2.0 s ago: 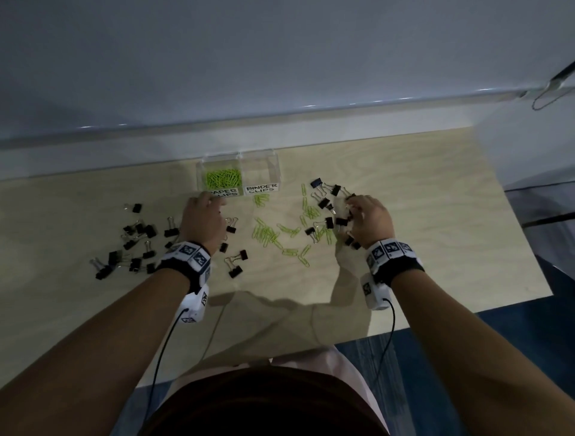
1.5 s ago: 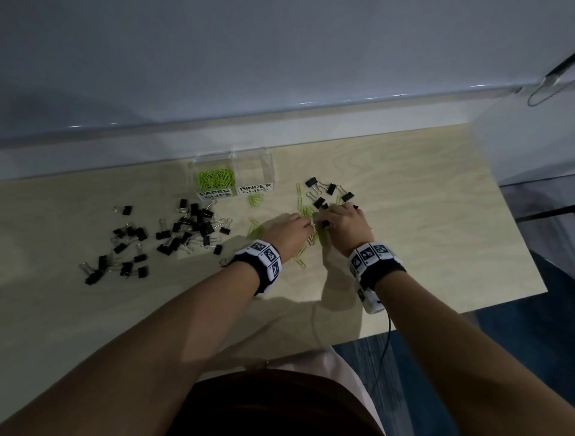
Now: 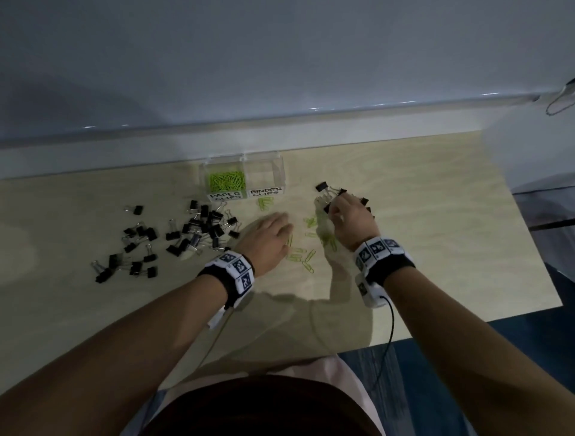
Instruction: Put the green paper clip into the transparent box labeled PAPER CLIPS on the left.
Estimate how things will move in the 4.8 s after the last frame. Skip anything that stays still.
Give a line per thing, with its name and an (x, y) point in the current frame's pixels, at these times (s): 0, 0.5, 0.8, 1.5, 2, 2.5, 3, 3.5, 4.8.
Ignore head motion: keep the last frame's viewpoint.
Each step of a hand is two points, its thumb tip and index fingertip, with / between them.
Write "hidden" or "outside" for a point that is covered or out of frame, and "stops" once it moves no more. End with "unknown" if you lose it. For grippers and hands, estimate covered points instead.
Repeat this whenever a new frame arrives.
bunch of green paper clips: hidden hidden (277, 239) (270, 244) (219, 172) (225, 181) hidden hidden hidden
bunch of green paper clips: hidden hidden (299, 250) (299, 248) (234, 172) (230, 181) hidden hidden hidden
bunch of green paper clips: hidden hidden hidden hidden hidden (281, 248) (280, 248) (268, 205) (227, 180)
left hand: (291, 246)/(292, 221) (276, 253)/(273, 226) (279, 261)/(270, 220) (265, 246)/(265, 247) (215, 168)/(217, 169) (264, 251)/(270, 221) (273, 251)/(272, 243) (246, 206)/(243, 207) (275, 251)/(275, 244)
right hand: (337, 215)/(334, 213) (299, 257)/(296, 245) (307, 264)/(324, 236) (300, 248)/(302, 246) (235, 174)/(233, 168) (301, 248)/(295, 218) (292, 248)/(287, 243) (270, 211)/(268, 209) (301, 256)/(294, 252)

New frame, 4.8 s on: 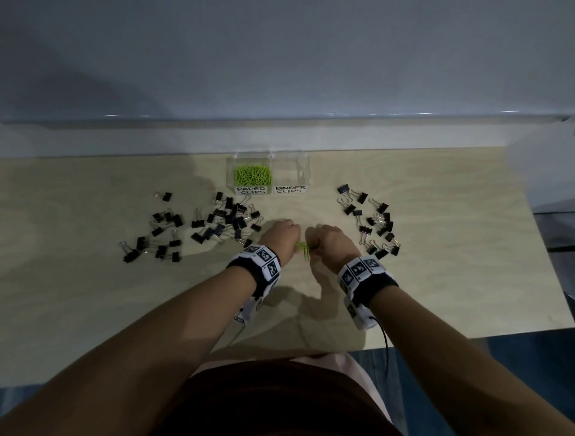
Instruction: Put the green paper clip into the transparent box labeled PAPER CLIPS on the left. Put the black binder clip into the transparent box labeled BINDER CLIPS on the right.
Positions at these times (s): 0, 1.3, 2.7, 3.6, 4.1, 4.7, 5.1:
bunch of green paper clips: hidden (296, 246) (300, 244) (267, 177) (253, 174) hidden hidden
left hand: (294, 248)/(294, 241) (266, 228)/(284, 221) (288, 248)/(290, 245) (249, 192)/(252, 184) (281, 250)/(280, 248) (258, 185)/(258, 188) (228, 190)/(233, 188)
right hand: (319, 255)/(313, 250) (333, 234)/(324, 230) (316, 243)/(316, 245) (278, 179)/(271, 177) (306, 244)/(305, 235) (298, 236)/(292, 223) (264, 179)/(257, 170)

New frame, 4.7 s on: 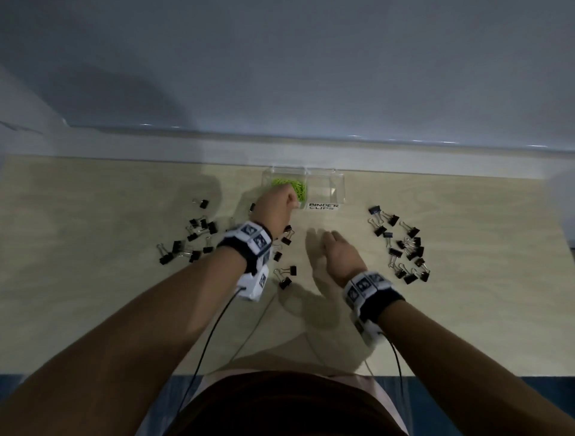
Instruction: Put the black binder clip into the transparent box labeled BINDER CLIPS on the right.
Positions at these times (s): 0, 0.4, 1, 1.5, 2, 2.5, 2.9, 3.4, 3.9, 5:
bunch of black binder clips: hidden hidden hidden hidden (266, 235) (259, 240) (317, 177) (325, 194) (325, 194) hidden
left hand: (295, 201)/(295, 204) (265, 203)/(270, 201) (276, 237)/(274, 230) (262, 240)/(268, 228) (264, 238)/(266, 227) (259, 246)/(254, 243) (315, 182)/(314, 178) (262, 224)/(263, 219) (236, 264)/(244, 248) (265, 252)/(269, 243)
right hand: (329, 253)/(322, 240) (301, 195)/(294, 186) (296, 228)/(292, 229) (295, 248)/(284, 237) (307, 245)/(303, 240) (328, 194)/(323, 184) (293, 283)/(288, 269) (299, 284)/(291, 273) (277, 287)/(279, 284) (280, 259)/(278, 256)

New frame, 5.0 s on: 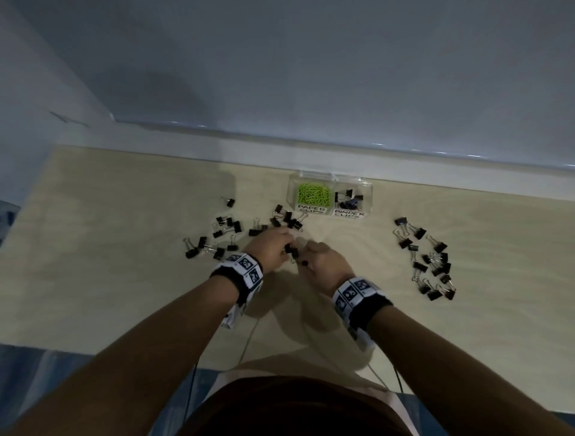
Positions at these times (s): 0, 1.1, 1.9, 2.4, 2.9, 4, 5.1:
black binder clip: (305, 263) (332, 249) hidden hidden hidden hidden hidden
bunch of black binder clips: hidden (293, 221) (293, 221) (295, 239) (356, 209) (347, 199) hidden
left hand: (288, 255)/(293, 246) (263, 232)/(264, 233) (270, 210)/(280, 199) (276, 234)/(276, 222) (305, 226)/(301, 228) (233, 267)/(238, 255) (318, 227)/(317, 223)
right hand: (303, 263)/(301, 260) (326, 251)/(326, 254) (314, 240)/(303, 231) (294, 239)/(295, 234) (352, 217)/(348, 208) (294, 242)/(285, 232) (347, 213)/(345, 211)

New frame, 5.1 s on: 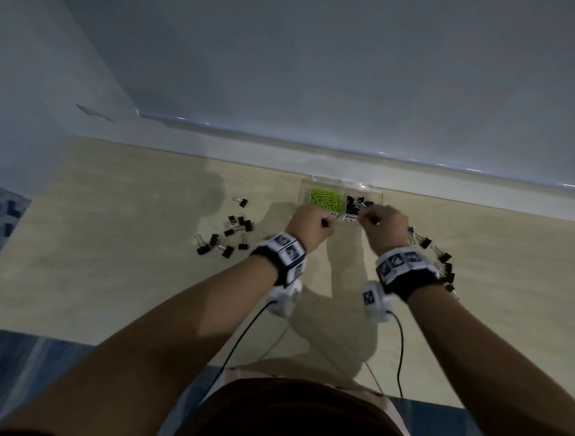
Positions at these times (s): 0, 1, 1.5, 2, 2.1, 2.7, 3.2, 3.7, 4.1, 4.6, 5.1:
black binder clip: (243, 202) (243, 202) (243, 202) (243, 202) (243, 202) (243, 202) (240, 216) (237, 231) hidden hidden hidden
bunch of black binder clips: (216, 246) (221, 249) (240, 257) (245, 262) (245, 262) (355, 202) (358, 205) hidden hidden hidden hidden
bunch of black binder clips: (242, 223) (241, 234) (278, 250) (276, 257) (286, 262) (375, 206) (363, 206) hidden hidden hidden hidden
left hand: (331, 231)/(330, 227) (218, 257)/(222, 240) (231, 253)/(240, 244) (249, 263)/(244, 254) (251, 264)/(248, 257) (356, 205)/(359, 202) (248, 208)/(263, 196) (240, 229)/(241, 223) (239, 242)/(238, 240) (254, 238)/(262, 225) (282, 233)/(280, 235)
right hand: (359, 219)/(357, 216) (248, 248)/(232, 226) (275, 246)/(266, 235) (278, 276)/(276, 267) (283, 265)/(281, 263) (377, 208)/(370, 198) (323, 247)/(318, 234) (279, 239)/(274, 227) (268, 243)/(266, 237) (287, 255)/(289, 244) (342, 239)/(340, 236)

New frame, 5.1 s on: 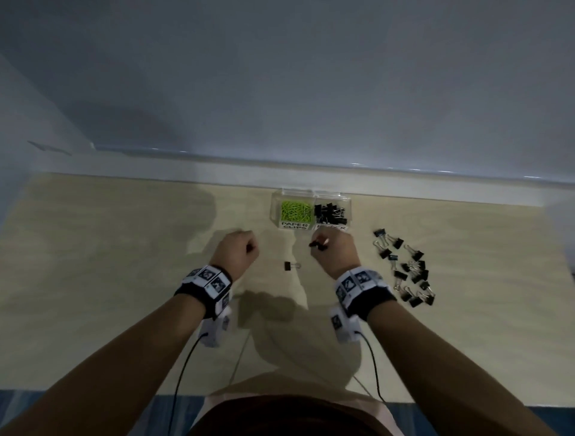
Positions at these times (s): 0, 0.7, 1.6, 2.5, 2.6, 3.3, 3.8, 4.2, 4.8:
black binder clip: (379, 233) (379, 233) (379, 233) (379, 233) (379, 233) (382, 234) (360, 260) hidden hidden
bunch of black binder clips: hidden hidden (413, 251) (407, 247) (408, 247) (425, 256) (403, 226) (362, 213) (362, 213)
left hand: (255, 251)/(252, 252) (321, 208)/(323, 204) (267, 265)/(267, 261) (375, 258)/(386, 254) (375, 260)/(381, 255) (375, 240)/(387, 226) (359, 252)/(359, 249) (339, 218)/(339, 217) (395, 275)/(406, 259)
right hand: (314, 250)/(311, 247) (371, 247)/(364, 240) (310, 270)/(307, 266) (397, 252)/(394, 250) (395, 253)/(397, 253) (409, 253)/(408, 253) (388, 233)/(387, 227) (360, 224)/(355, 214) (420, 290)/(410, 267)

